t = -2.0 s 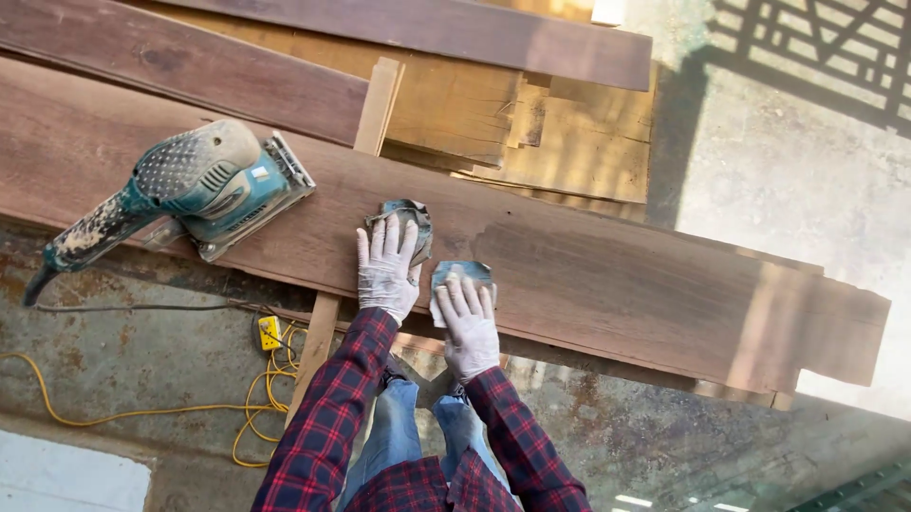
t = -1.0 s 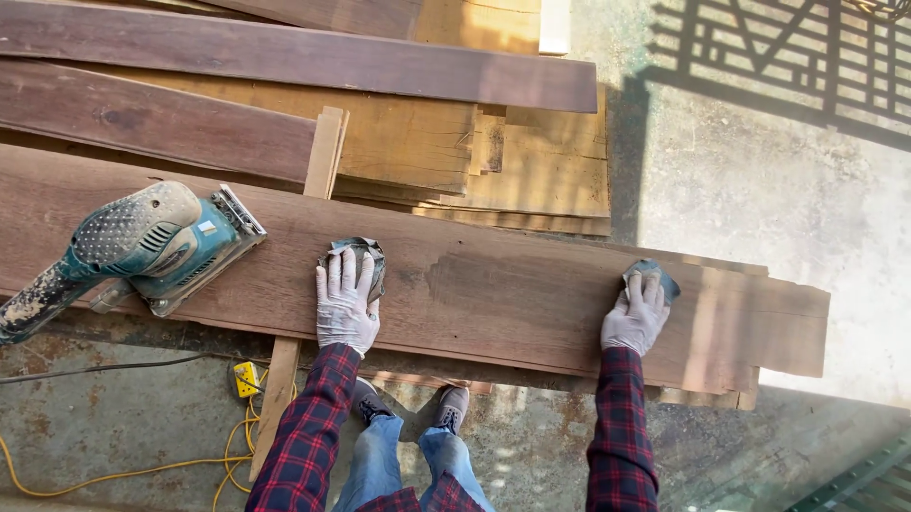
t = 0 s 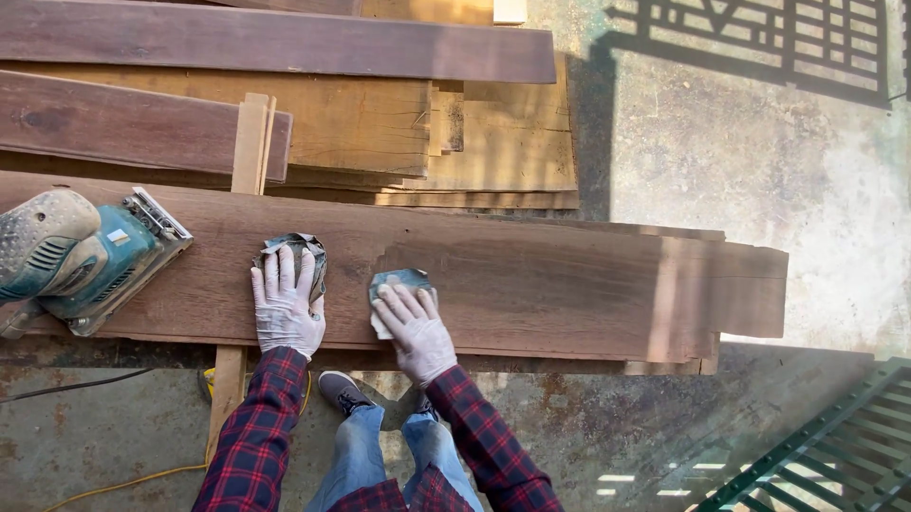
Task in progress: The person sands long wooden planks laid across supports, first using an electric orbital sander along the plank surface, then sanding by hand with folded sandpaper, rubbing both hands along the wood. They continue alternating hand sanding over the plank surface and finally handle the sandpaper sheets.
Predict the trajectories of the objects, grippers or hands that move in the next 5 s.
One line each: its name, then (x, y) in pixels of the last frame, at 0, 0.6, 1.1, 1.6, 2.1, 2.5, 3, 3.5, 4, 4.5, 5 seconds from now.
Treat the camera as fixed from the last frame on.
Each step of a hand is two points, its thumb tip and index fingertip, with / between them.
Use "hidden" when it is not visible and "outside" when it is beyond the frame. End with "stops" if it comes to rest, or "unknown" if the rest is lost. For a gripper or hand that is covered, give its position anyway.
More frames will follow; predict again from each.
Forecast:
crumpled grey-blue folded sandpaper: (292, 267) (287, 262) (307, 258) (350, 249) (454, 278) (240, 258) (235, 255) (234, 252) stops
smaller blue folded sandpaper: (403, 297) (480, 319) (539, 298) (551, 297) (546, 301) (434, 278) (419, 279) (426, 243) (305, 202) (389, 226) (385, 261)
left hand: (323, 297)/(308, 252) (318, 290)/(303, 248) (337, 287)/(316, 242) (373, 283)/(361, 237) (449, 309)/(454, 264) (263, 289)/(243, 243) (256, 290)/(236, 241) (254, 290)/(234, 239) (255, 286)/(236, 236) stops
right hand: (418, 330)/(397, 289) (479, 343)/(476, 309) (522, 314)/(529, 290) (530, 306)/(532, 285) (528, 310)/(530, 287) (423, 302)/(409, 268) (406, 303)/(384, 268) (424, 272)/(398, 240) (320, 235)/(286, 206) (383, 259)/(359, 225) (373, 295)/(346, 262)

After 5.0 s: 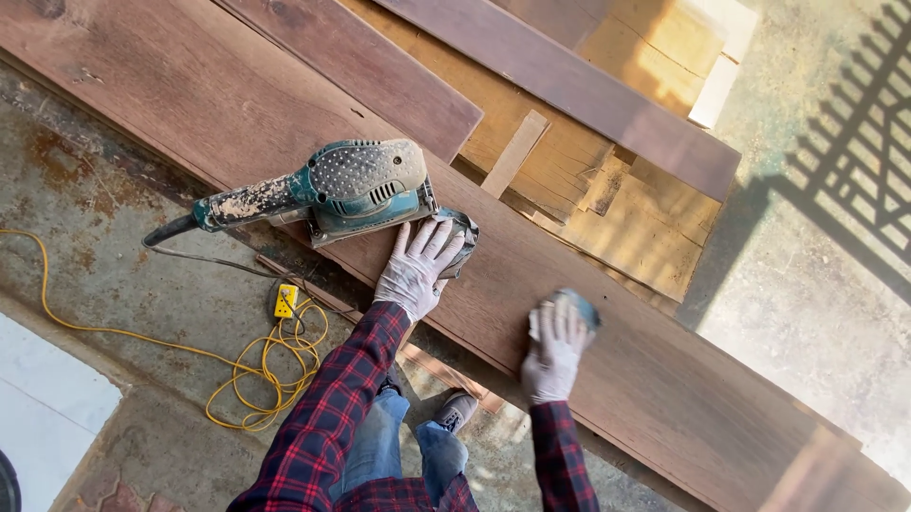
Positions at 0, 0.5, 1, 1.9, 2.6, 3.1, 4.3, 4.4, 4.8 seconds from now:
crumpled grey-blue folded sandpaper: (448, 242) (448, 243) (453, 241) (493, 259) (489, 265) (484, 263) (527, 293) (522, 292) (514, 293)
smaller blue folded sandpaper: (568, 317) (608, 359) (645, 401) (537, 355) (405, 282) (506, 353) (646, 421) (579, 384) (756, 425)
left hand: (445, 280)/(460, 233) (448, 275)/(457, 230) (458, 275)/(465, 230) (493, 290)/(501, 258) (492, 289)/(498, 266) (485, 288)/(492, 265) (520, 330)/(547, 290) (516, 330)/(543, 290) (509, 331)/(534, 292)
right hand: (537, 340)/(532, 301) (579, 374)/(580, 336) (613, 414)/(620, 386) (521, 386)/(514, 350) (411, 328)/(411, 311) (499, 381)/(480, 346) (615, 437)/(626, 403) (575, 416)/(585, 378) (714, 401)/(737, 387)

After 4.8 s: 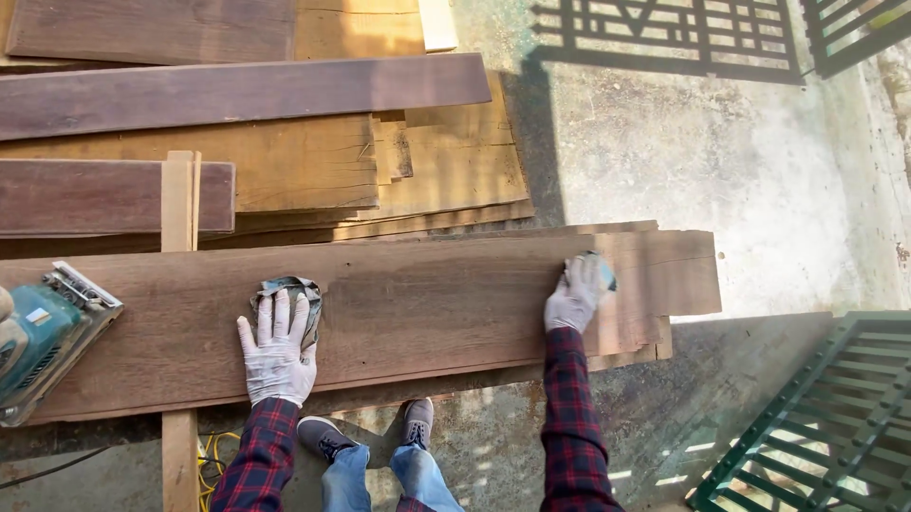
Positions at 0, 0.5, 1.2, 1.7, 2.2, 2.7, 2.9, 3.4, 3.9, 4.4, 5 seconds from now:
crumpled grey-blue folded sandpaper: (288, 310) (288, 308) (290, 310) (288, 310) (287, 315) (288, 311) (285, 312) (286, 308) (289, 306) (289, 303) (308, 305)
smaller blue folded sandpaper: (592, 274) (556, 242) (551, 257) (456, 283) (398, 311) (428, 301) (442, 295) (425, 331) (447, 346) (470, 328) (519, 263)
left hand: (315, 344)/(304, 297) (315, 344)/(305, 295) (317, 345)/(303, 297) (315, 346)/(303, 297) (313, 345)/(301, 298) (315, 345)/(302, 297) (311, 344)/(298, 297) (315, 340)/(301, 296) (315, 340)/(305, 292) (314, 337)/(303, 290) (333, 340)/(317, 291)
right hand: (551, 277)/(559, 253) (534, 264)/(530, 232) (519, 272)/(522, 245) (447, 316)/(436, 282) (403, 339)/(389, 305) (416, 328)/(413, 294) (435, 322)/(426, 288) (422, 362)/(410, 328) (443, 372)/(440, 340) (449, 358)/(450, 325) (488, 278)/(490, 253)

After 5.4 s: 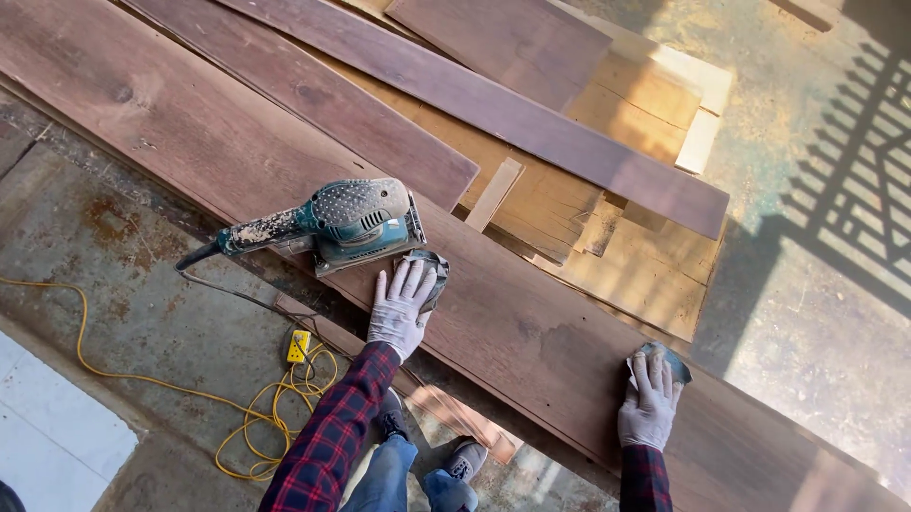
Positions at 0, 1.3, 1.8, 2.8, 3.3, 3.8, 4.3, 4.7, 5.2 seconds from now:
crumpled grey-blue folded sandpaper: (420, 279) (405, 267) (398, 268) (402, 265) (454, 279) (487, 259) (508, 264) (498, 264) (492, 296)
smaller blue folded sandpaper: (659, 370) (497, 276) (528, 278) (751, 420) (622, 379) (530, 346) (598, 353) (520, 343) (499, 363)
left hand: (439, 315)/(445, 272) (411, 305)/(412, 257) (410, 301)/(410, 256) (412, 304)/(414, 260) (467, 320)/(475, 278) (478, 288)/(497, 266) (503, 279)/(507, 255) (495, 292)/(506, 269) (487, 329)/(508, 297)
right hand: (627, 376)/(632, 347) (478, 298)/(469, 269) (517, 306)/(510, 272) (714, 398)/(728, 379) (588, 396)/(601, 365) (495, 372)/(516, 337) (550, 357)/(570, 327) (497, 371)/(503, 336) (475, 396)/(487, 355)

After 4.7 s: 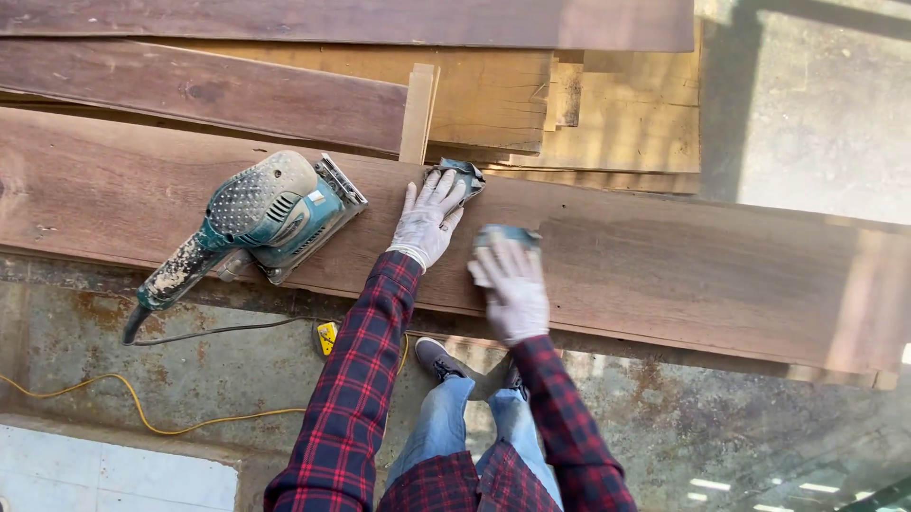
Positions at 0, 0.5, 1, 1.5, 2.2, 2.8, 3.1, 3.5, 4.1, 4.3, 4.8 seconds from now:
crumpled grey-blue folded sandpaper: (454, 183) (462, 218) (501, 238) (511, 242) (519, 245) (512, 244) (511, 242) (509, 238) (514, 237) (517, 235) (526, 234)
smaller blue folded sandpaper: (505, 252) (494, 279) (640, 287) (785, 316) (675, 248) (767, 232) (841, 230) (723, 288) (797, 287) (708, 261) (668, 224)
left hand: (463, 213)/(465, 185) (471, 252)/(477, 212) (505, 273)/(516, 232) (519, 279)/(529, 238) (521, 282)/(536, 239) (515, 282)/(528, 239) (517, 277)/(527, 236) (516, 274)/(525, 234) (520, 273)/(530, 231) (523, 271)/(534, 228) (529, 271)/(541, 225)
right hand: (495, 287)/(485, 252) (484, 319)/(478, 276) (607, 306)/(621, 278) (728, 310)/(750, 290) (655, 271)/(670, 239) (726, 250)/(742, 222) (801, 242)/(814, 218) (706, 302)/(717, 275) (746, 291)/(761, 267) (673, 282)/(690, 250) (638, 247)/(648, 216)

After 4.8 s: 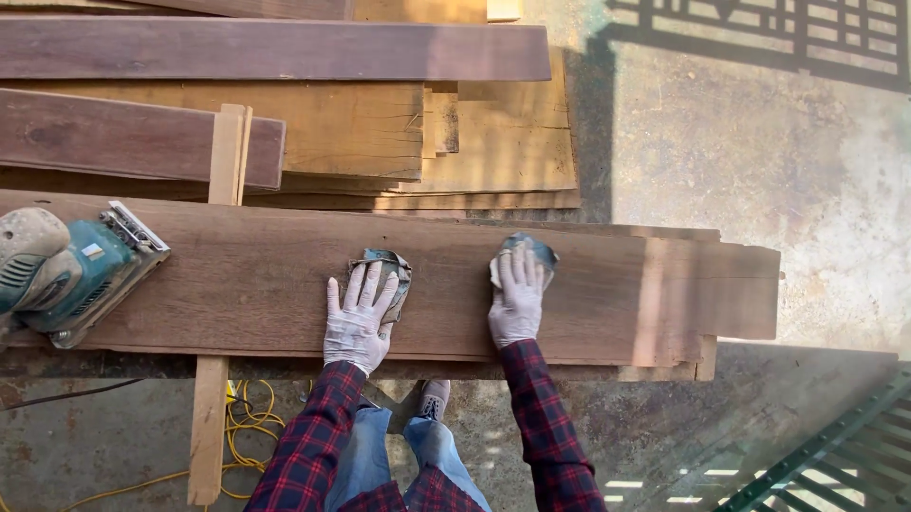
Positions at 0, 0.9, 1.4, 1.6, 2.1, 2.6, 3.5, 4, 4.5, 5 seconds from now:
crumpled grey-blue folded sandpaper: (382, 282) (358, 282) (191, 286) (191, 281) (177, 277) (172, 277) (173, 278) (175, 283) (189, 280) (244, 276)
smaller blue folded sandpaper: (525, 262) (498, 267) (324, 293) (237, 304) (230, 345) (327, 347) (205, 273) (379, 292) (537, 324) (563, 305)
left hand: (390, 319)/(394, 273) (378, 322)/(369, 273) (221, 321)/(198, 275) (217, 318)/(198, 275) (199, 318)/(186, 271) (195, 315)/(183, 272) (196, 317)/(179, 270) (197, 324)/(183, 274) (226, 309)/(210, 267) (276, 309)/(260, 265)
right hand: (501, 285)/(504, 254) (499, 300)/(474, 273) (336, 327)/(297, 305) (264, 342)/(222, 323) (241, 386)/(206, 360) (324, 385)/(296, 358) (217, 312)/(183, 288) (377, 323)/(347, 292) (502, 329)/(500, 304) (537, 321)/(533, 298)

